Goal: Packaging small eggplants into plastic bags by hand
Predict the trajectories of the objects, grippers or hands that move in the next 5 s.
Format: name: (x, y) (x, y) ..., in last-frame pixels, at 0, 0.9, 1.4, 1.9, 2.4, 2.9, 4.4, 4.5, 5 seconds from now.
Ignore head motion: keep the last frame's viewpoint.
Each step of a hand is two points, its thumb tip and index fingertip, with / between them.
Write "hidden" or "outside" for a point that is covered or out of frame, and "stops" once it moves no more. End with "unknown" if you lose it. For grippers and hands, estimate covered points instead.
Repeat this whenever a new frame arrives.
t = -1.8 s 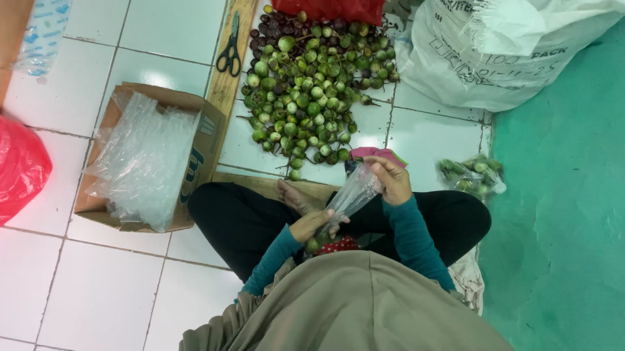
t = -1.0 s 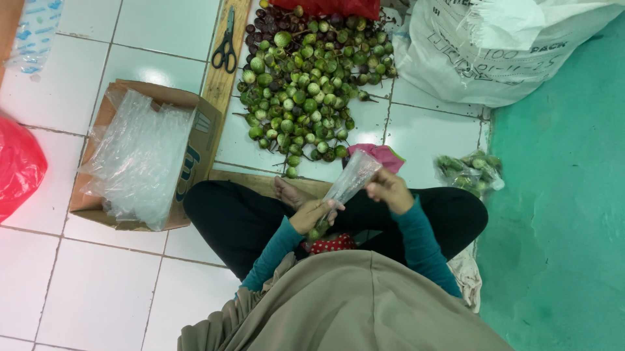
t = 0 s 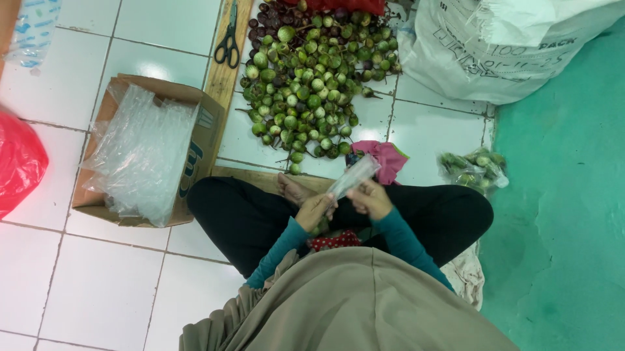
clear plastic bag filled with eggplants: (332, 198) (325, 193) (327, 199) (334, 234) (343, 229) (338, 224) (334, 197) stops
left hand: (330, 194)/(332, 207) (323, 188)/(326, 201) (329, 196)/(330, 210) (334, 237)/(329, 247) (346, 225)/(338, 231) (337, 221)/(342, 218) (337, 191)/(335, 193) (336, 191)/(335, 188) (332, 192)/(329, 191)
right hand: (348, 192)/(348, 179) (361, 178)/(358, 166) (367, 162)/(370, 145) (370, 226)/(361, 222) (346, 234)/(333, 212) (348, 218)/(347, 219) (340, 193)/(337, 185) (340, 192)/(337, 183) (339, 197)/(340, 178)

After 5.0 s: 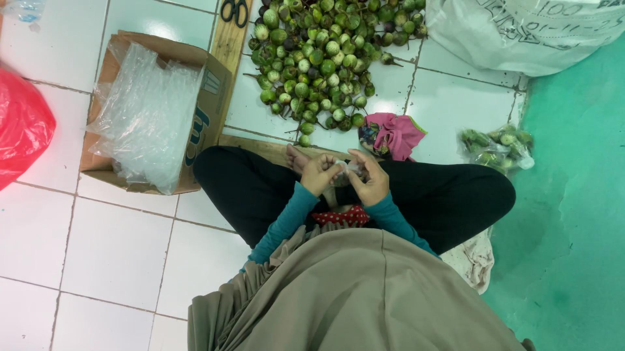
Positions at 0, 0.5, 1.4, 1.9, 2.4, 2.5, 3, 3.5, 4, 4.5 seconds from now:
clear plastic bag filled with eggplants: (343, 172) (341, 173) (356, 169) (373, 158) (451, 139) (480, 136) (489, 181) (488, 161) stops
left hand: (342, 164)/(338, 164) (342, 163)/(339, 164) (337, 176)/(350, 161) (356, 172)/(363, 150) (437, 165)/(452, 134) (467, 166)/(483, 139) (477, 180)/(482, 166) (421, 155)/(427, 146) (320, 139)/(318, 132) (218, 127)/(222, 120)
right hand: (349, 170)/(351, 150) (350, 170)/(357, 149) (352, 167)/(350, 156) (369, 152)/(367, 149) (460, 129)/(450, 126) (494, 131)/(484, 128) (500, 189)/(495, 179) (446, 138)/(440, 129) (317, 126)/(311, 124) (242, 119)/(236, 116)

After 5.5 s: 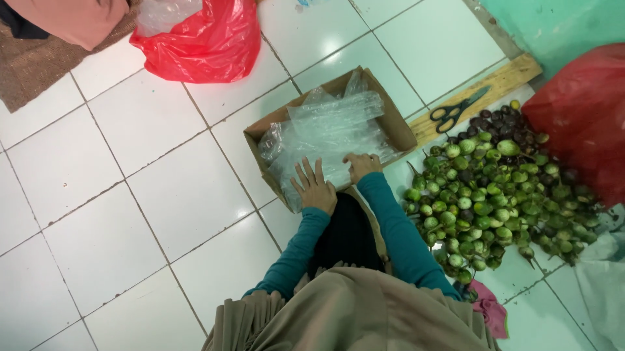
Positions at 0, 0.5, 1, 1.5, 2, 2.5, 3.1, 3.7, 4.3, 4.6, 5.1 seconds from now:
empty clear plastic bag: (342, 166) (372, 158) (387, 217) (396, 222) stops
pink patterned cloth: (485, 308) (485, 308) (485, 308) (470, 307) (468, 307) (484, 342) (462, 333) (449, 332) (451, 334) outside outside
small round green eggplants: hidden hidden hidden hidden (401, 240) (463, 315) (453, 323) (444, 326) (458, 336) (474, 337) (465, 336)
left hand: (327, 181)/(319, 158) (325, 180)/(315, 160) (327, 185)/(315, 165) (419, 246)/(420, 244) (399, 251)/(400, 244) (465, 329)/(465, 305) (451, 331)/(464, 294) (429, 326)/(461, 309) (462, 347)/(466, 316) (473, 346)/(479, 320) (461, 342)/(475, 320)
right hand: (349, 167)/(346, 162) (409, 158)/(400, 154) (401, 238)/(405, 228) (445, 298)/(461, 287) (482, 310)/(487, 311) outside/(512, 349) (495, 345)/(492, 334) (456, 327)/(450, 331) (463, 331)/(460, 335) (499, 349)/outside (477, 341)/(479, 350)

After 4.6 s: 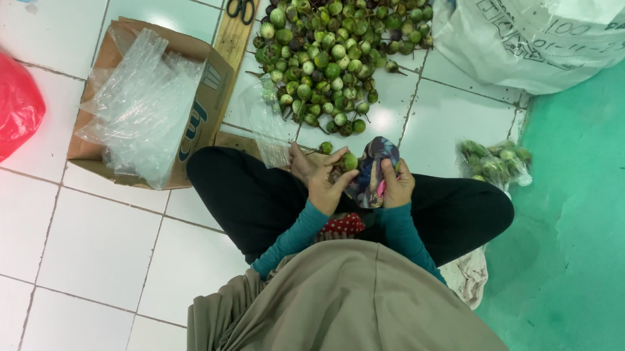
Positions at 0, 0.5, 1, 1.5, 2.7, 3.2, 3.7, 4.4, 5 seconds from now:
pink patterned cloth: (374, 173) (368, 173) (348, 172) (348, 163) (347, 177) (376, 175) (370, 178) (385, 175) (369, 175)
small round green eggplants: (349, 162) (347, 167) (332, 171) (320, 163) (336, 177) (352, 167) (354, 173) (349, 172) (345, 174)
left hand: (353, 169)/(342, 145) (351, 174)/(341, 148) (341, 173)/(336, 154) (326, 168)/(316, 137) (339, 183)/(335, 141) (354, 176)/(337, 138) (359, 182)/(344, 141) (354, 178)/(330, 140) (348, 180)/(336, 143)
right hand: (386, 155)/(384, 166) (366, 163)/(372, 169) (342, 165)/(347, 163) (345, 166)/(352, 160) (340, 178)/(347, 169) (375, 169)/(379, 170) (358, 174)/(369, 171) (399, 166)/(401, 165) (367, 173)/(371, 169)

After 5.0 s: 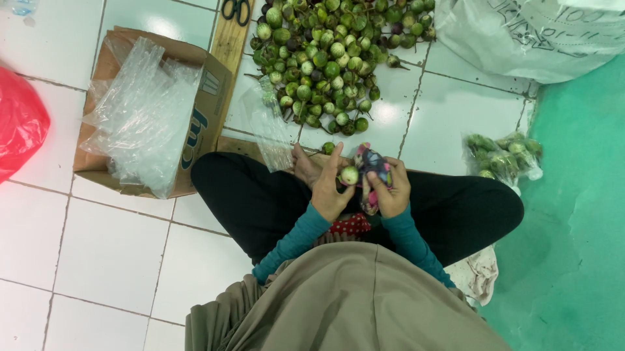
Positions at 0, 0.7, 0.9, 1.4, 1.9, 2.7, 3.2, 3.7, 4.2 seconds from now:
pink patterned cloth: (372, 175) (364, 182) (365, 182) (369, 184) (371, 186) (381, 196) (370, 185) (390, 186) (384, 183)
small round green eggplants: (349, 175) (350, 185) (350, 184) (354, 181) (349, 184) (361, 200) (353, 192) (361, 184) (365, 191)
left hand: (352, 181)/(338, 145) (358, 187)/(344, 147) (357, 188)/(343, 149) (358, 184)/(354, 155) (357, 182)/(360, 175) (365, 209)/(362, 192) (356, 196)/(352, 172) (355, 195)/(356, 168) (361, 203)/(348, 159)
right hand: (370, 173)/(374, 168) (352, 185)/(362, 175) (357, 179)/(365, 173) (354, 185)/(368, 173) (358, 192)/(371, 184) (372, 202)/(385, 196) (362, 194)/(372, 183) (401, 178)/(406, 165) (388, 172)/(388, 164)

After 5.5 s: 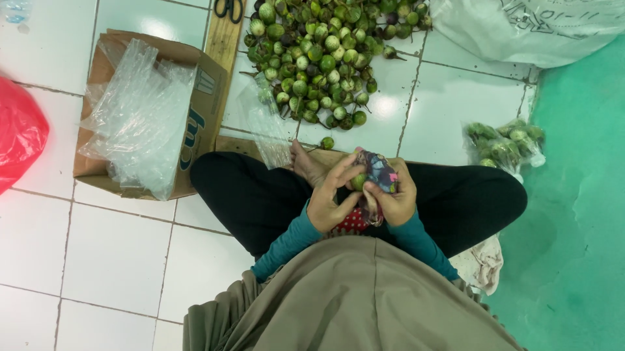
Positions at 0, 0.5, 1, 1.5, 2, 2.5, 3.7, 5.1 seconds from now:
empty clear plastic bag: (267, 125) (267, 125) (267, 125) (267, 125) (267, 125) (267, 125) (267, 125) (275, 146)
pink patterned cloth: (377, 181) (369, 169) (374, 174) (372, 175) (381, 180) (376, 184) (343, 136) (343, 136)
small round green eggplants: (359, 181) (355, 181) (358, 184) (360, 181) (347, 171) (358, 178) (291, 175) (294, 155)
left hand: (362, 189)/(352, 153) (358, 190)/(343, 151) (363, 192)/(340, 152) (362, 190)/(328, 144) (349, 178)/(346, 158) (359, 184)/(354, 169) (290, 177)/(287, 166) (283, 149)/(285, 148)
right hand: (366, 180)/(381, 179) (356, 183)/(366, 173) (380, 195)/(376, 175) (374, 172)/(379, 174) (387, 182)/(385, 173) (379, 176)/(379, 175) (289, 169)/(286, 158) (292, 152)/(292, 143)

